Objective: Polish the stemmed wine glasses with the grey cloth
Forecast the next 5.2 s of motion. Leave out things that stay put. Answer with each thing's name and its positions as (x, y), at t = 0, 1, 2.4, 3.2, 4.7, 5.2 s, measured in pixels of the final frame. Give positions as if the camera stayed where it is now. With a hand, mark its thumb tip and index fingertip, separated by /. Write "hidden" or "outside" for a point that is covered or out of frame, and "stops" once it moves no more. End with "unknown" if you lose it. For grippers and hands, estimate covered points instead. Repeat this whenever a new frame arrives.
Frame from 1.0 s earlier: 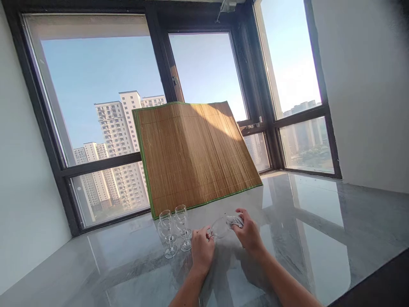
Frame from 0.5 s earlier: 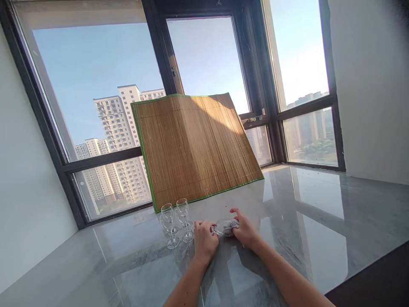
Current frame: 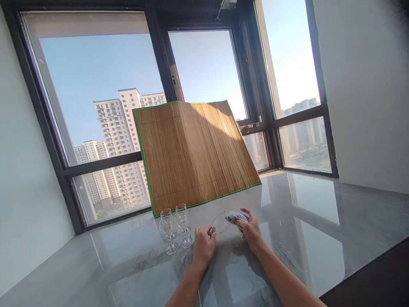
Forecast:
grey cloth: (236, 218) (237, 219) (242, 217) (230, 226) (240, 216) (240, 218)
stemmed wine glass: (220, 224) (214, 224) (218, 208) stops
stemmed wine glass: (168, 236) (168, 236) (168, 236) (213, 226) (215, 226) (221, 231)
left hand: (213, 233)/(215, 230) (216, 228)/(215, 232) (164, 238)/(152, 229) (209, 233)/(211, 224) (214, 237)/(218, 226) (220, 239)/(220, 238)
right hand: (235, 219)/(239, 209) (241, 221)/(241, 211) (246, 219)/(246, 210) (236, 229)/(234, 215) (241, 217)/(247, 212) (240, 217)/(245, 212)

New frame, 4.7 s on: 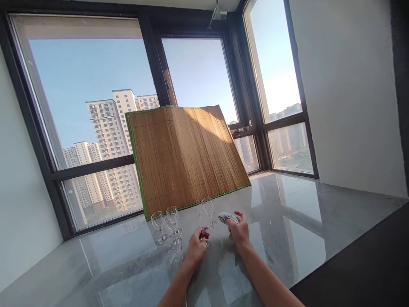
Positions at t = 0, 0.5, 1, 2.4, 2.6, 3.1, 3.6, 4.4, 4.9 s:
grey cloth: (228, 218) (228, 220) (228, 220) (234, 218) (229, 222) (211, 234) (218, 223) (229, 219) (231, 220)
stemmed wine glass: (204, 229) (210, 233) (209, 239) (210, 221) stops
stemmed wine glass: (173, 232) (173, 232) (173, 232) (173, 232) (180, 230) (198, 225) (200, 229) (193, 229) (190, 229)
left hand: (204, 239)/(208, 228) (209, 241)/(209, 240) (213, 248)/(213, 249) (175, 230)/(161, 226) unknown

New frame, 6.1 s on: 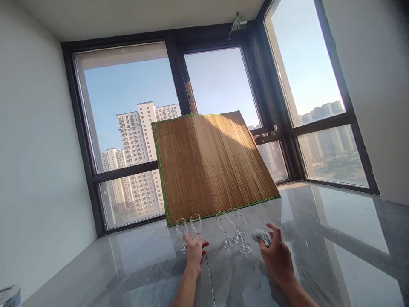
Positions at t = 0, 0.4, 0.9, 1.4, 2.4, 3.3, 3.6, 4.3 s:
grey cloth: (261, 236) (248, 243) (246, 244) (238, 251) (256, 233) (256, 235) (256, 236) (250, 241)
stemmed wine glass: (197, 230) (213, 230) (226, 239) (225, 247) (225, 238) stops
stemmed wine glass: (183, 234) (183, 234) (183, 234) (183, 234) (183, 234) (183, 234) (197, 236) (236, 244)
left hand: (200, 237)/(195, 233) (213, 235)/(214, 236) (218, 241)/(223, 244) (219, 246)/(225, 249) (235, 247)/(226, 237) (185, 236)/(182, 233) unknown
right hand: (262, 237)/(266, 225) (250, 246)/(246, 232) (251, 248)/(243, 230) (246, 254)/(237, 233) (259, 235)/(261, 224) (257, 236)/(260, 226) (256, 236)/(260, 226) (251, 241)/(252, 227)

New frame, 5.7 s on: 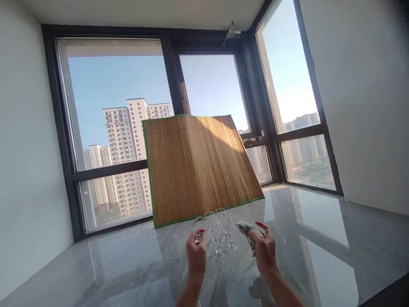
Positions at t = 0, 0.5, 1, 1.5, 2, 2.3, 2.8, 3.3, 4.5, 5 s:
grey cloth: (250, 229) (243, 234) (247, 235) (248, 236) stops
stemmed wine glass: (210, 225) (210, 225) (210, 225) (210, 225) (210, 225) (210, 225) (210, 225) (210, 225) (189, 231) (186, 232)
stemmed wine glass: (215, 240) (215, 240) (215, 240) (215, 240) (215, 240) (215, 238) (192, 251) (173, 249) (169, 250) (169, 250)
stemmed wine glass: (199, 230) (198, 236) (188, 237) (177, 239) (169, 238) stops
right hand: (248, 227)/(254, 221) (244, 232)/(249, 225) (248, 236)/(251, 225) stops

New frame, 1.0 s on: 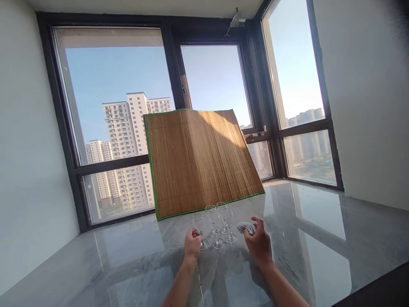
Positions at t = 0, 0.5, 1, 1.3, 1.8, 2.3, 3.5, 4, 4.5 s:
stemmed wine glass: (212, 218) (212, 218) (212, 218) (212, 218) (212, 218) (212, 218) (190, 223) (187, 224) (186, 222)
stemmed wine glass: (215, 231) (215, 231) (215, 231) (215, 230) (193, 242) (174, 240) (171, 240) stops
stemmed wine glass: (189, 229) (179, 230) (171, 229) stops

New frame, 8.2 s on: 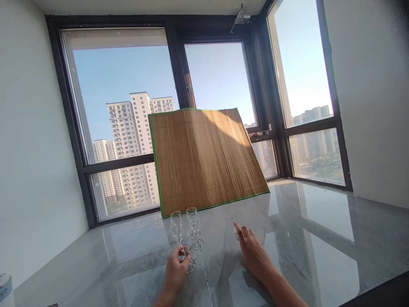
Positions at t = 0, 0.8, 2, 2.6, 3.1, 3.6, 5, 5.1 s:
grey cloth: (238, 235) (216, 246) (229, 244) (237, 231) (239, 227) (227, 242) (242, 224) (245, 227)
stemmed wine glass: (185, 251) (185, 254) (220, 232) (223, 235) (221, 231) (224, 232) (237, 216) (238, 216)
left hand: (189, 255)/(187, 250) (180, 258)/(181, 248) (215, 243)/(217, 249) (213, 245)/(217, 244) (215, 238)/(216, 238) (226, 258)/(221, 231) (200, 235)/(200, 233) (201, 234)/(201, 233)
right hand: (249, 246)/(233, 225) (227, 259)/(217, 232) (231, 247)/(229, 227) (236, 235)/(237, 219) (239, 228)/(242, 215) (223, 242)/(223, 223) (241, 223)/(252, 213) (244, 226)/(255, 215)

